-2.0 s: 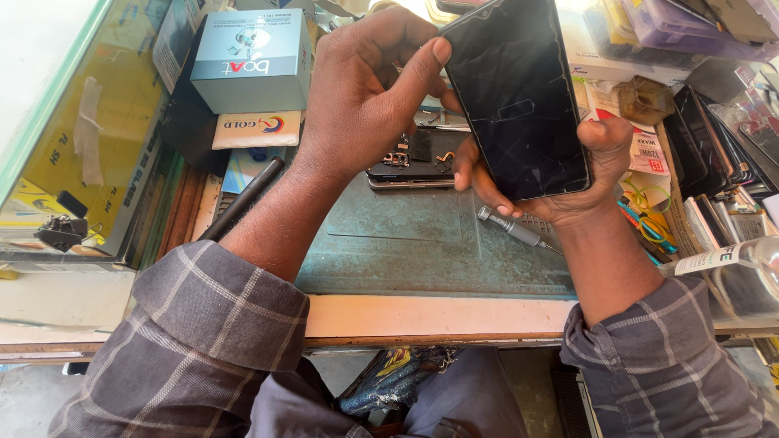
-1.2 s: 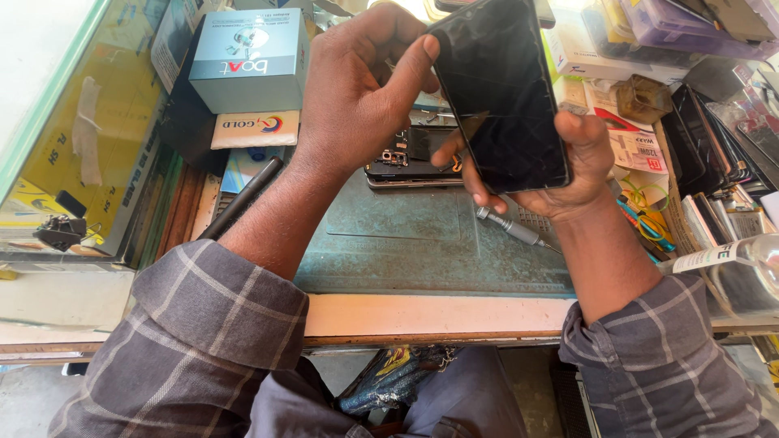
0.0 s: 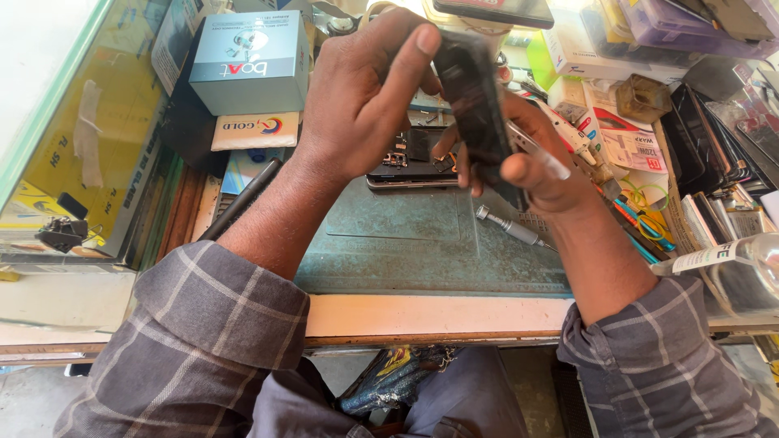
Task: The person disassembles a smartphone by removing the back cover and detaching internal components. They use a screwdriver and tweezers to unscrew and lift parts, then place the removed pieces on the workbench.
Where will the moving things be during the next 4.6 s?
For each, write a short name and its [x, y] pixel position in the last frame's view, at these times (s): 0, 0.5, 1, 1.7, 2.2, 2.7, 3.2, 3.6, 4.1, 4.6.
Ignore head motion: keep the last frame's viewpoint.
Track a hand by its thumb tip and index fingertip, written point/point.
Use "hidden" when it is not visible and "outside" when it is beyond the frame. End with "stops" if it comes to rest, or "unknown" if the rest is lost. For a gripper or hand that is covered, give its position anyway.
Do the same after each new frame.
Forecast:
opened smartphone with exposed battery: [480, 116] [463, 109] [485, 84] [387, 231] [384, 240] [384, 240] [396, 240] stops
metal tweezers: [540, 153] [512, 144] [539, 137] [431, 210] [422, 218] [425, 215] [507, 143] [527, 153] [526, 171] [523, 180]
left hand: [424, 40]/[430, 54] [423, 63]/[447, 37] [403, 54]/[444, 12] [370, 4]/[394, 38] [399, 25]/[395, 19] [398, 23]/[398, 27] [414, 34]/[400, 32] [433, 92]/[417, 91] [430, 104]/[416, 97] [430, 110]/[417, 102]
right hand: [520, 173]/[453, 110] [446, 183]/[473, 82] [477, 157]/[504, 62] [413, 277]/[383, 192] [404, 285]/[382, 208] [409, 290]/[389, 211] [497, 133]/[477, 121] [544, 150]/[510, 147] [539, 173]/[501, 165] [511, 170]/[501, 158]

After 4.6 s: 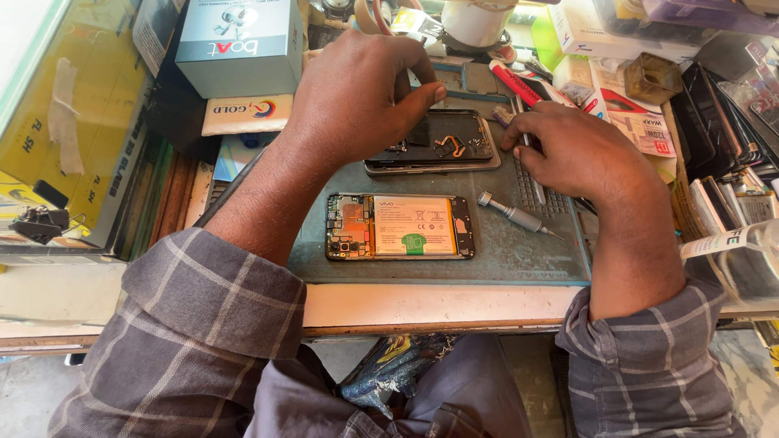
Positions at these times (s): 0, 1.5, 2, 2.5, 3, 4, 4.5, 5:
metal tweezers: [531, 164] [584, 213] stops
black motherboard cover plate: [405, 139] [421, 100] [395, 174] [377, 227] [373, 232] [373, 237] [369, 235] [364, 236]
left hand: [434, 91]/[421, 83] [415, 124]/[395, 89] [378, 199]/[373, 144] [348, 253]/[349, 204] [348, 249]/[351, 211] [359, 250]/[355, 229] [387, 290]/[344, 226] [406, 344]/[335, 227]
right hand: [519, 154]/[508, 142] [498, 130]/[500, 113] [501, 107]/[499, 105] [486, 120]/[488, 117] [481, 128]/[479, 125] [481, 126]/[477, 122] [495, 131]/[489, 119] [398, 225]/[378, 205]

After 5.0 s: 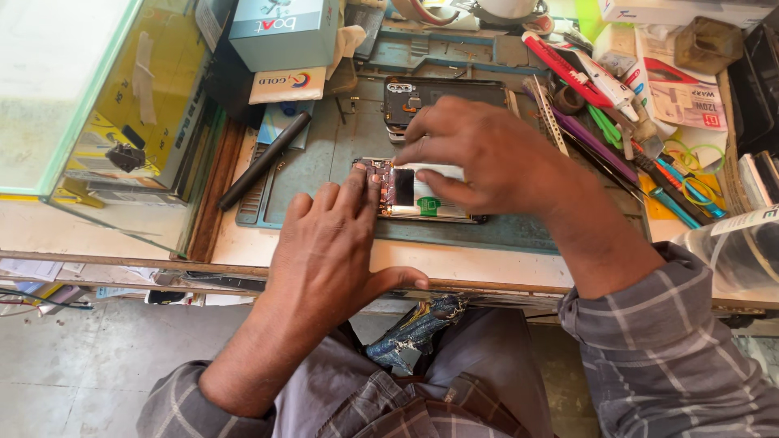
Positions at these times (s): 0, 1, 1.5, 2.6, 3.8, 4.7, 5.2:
opened smartphone with exposed battery: [416, 192] [416, 192] [416, 192] [416, 192] [416, 192] [464, 197] [461, 196]
black motherboard cover plate: [387, 187] [389, 185] [393, 187] [428, 199] stops
grey precision screwdriver: [542, 185] [542, 185] [542, 185] [570, 28] [539, 52] [535, 138] [520, 143]
left hand: [422, 291]/[364, 182] [428, 251]/[367, 173] [399, 225]/[379, 183] [434, 152]/[435, 145] [415, 188]/[416, 155] [407, 196]/[408, 143] [406, 203]/[405, 146]
right hand: [419, 181]/[402, 161] [424, 184]/[392, 162] [532, 199]/[544, 163] [561, 17]/outside [530, 51]/[539, 5] [520, 147]/[502, 115] [508, 148]/[494, 122]

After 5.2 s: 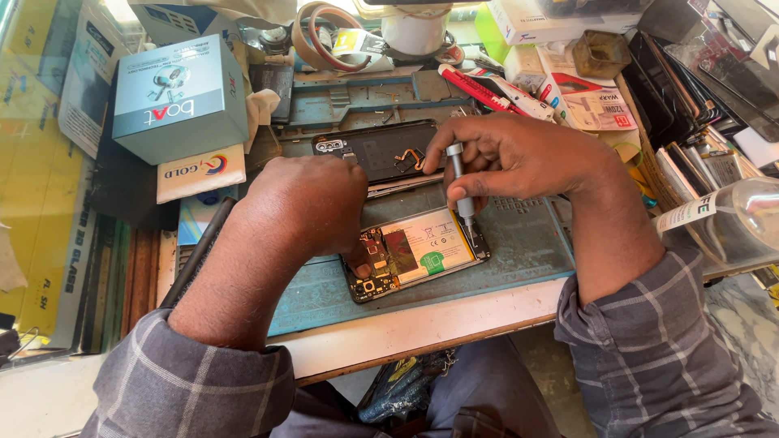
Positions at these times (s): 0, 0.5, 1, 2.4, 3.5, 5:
grey precision screwdriver: [463, 189] [463, 188] [463, 188] [460, 108] [461, 106] [481, 77]
left hand: [359, 278]/[343, 211] [358, 279]/[344, 213] [357, 272]/[345, 206] [405, 193]/[409, 168] [401, 172]/[402, 160] [408, 137]/[407, 140]
right hand: [451, 196]/[430, 169] [452, 195]/[431, 171] [450, 194]/[430, 170] [462, 96]/[467, 66] [456, 105]/[475, 62] [472, 90]/[514, 33]

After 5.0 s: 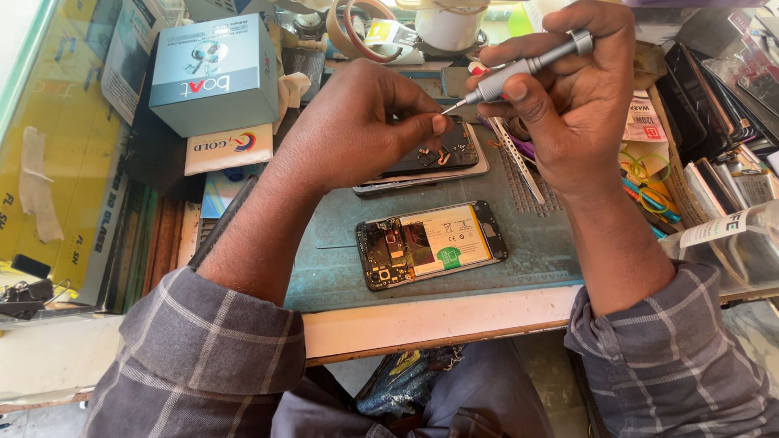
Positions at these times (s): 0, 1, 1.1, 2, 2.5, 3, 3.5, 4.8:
grey precision screwdriver: [520, 72] [422, 230] [421, 227] [424, 238] [425, 241] [418, 255] stops
left hand: [439, 127]/[436, 131] [377, 257]/[362, 195] [378, 256]/[360, 199] [374, 256]/[359, 198] [373, 255]/[356, 204] stops
right hand: [510, 83]/[557, 30] [418, 258]/[407, 221] [416, 256]/[405, 219] [418, 279]/[390, 232] [427, 277]/[408, 237] [422, 282]/[394, 258] [405, 292]/[382, 241] [414, 290]/[391, 252]

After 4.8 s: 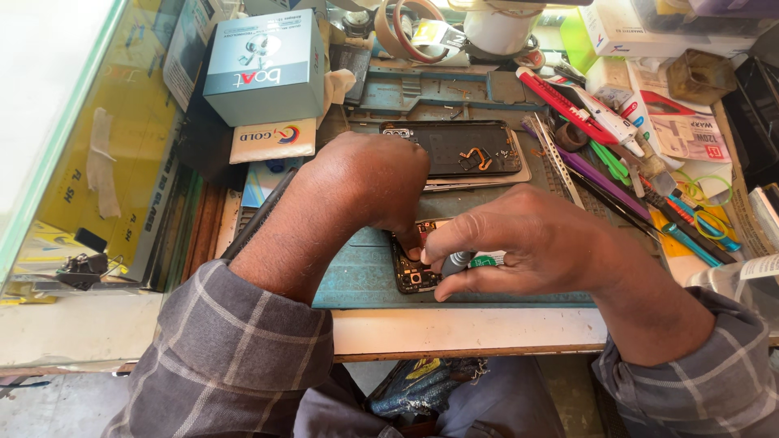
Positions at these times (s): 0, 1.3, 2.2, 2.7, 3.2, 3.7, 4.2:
grey precision screwdriver: [456, 260] [539, 102] [544, 101] [528, 197] [536, 184] [535, 175] [563, 131]
left hand: [404, 261]/[390, 206] [408, 260]/[396, 211] [406, 257]/[396, 212] [405, 254]/[396, 209] [407, 256]/[396, 209] [407, 247]/[399, 207] [478, 214]/[497, 181]
right hand: [448, 298]/[428, 259] [509, 127]/[528, 60] [515, 123]/[538, 57] [515, 227]/[492, 176] [514, 216]/[500, 163] [515, 208]/[502, 153] [538, 161]/[563, 94]

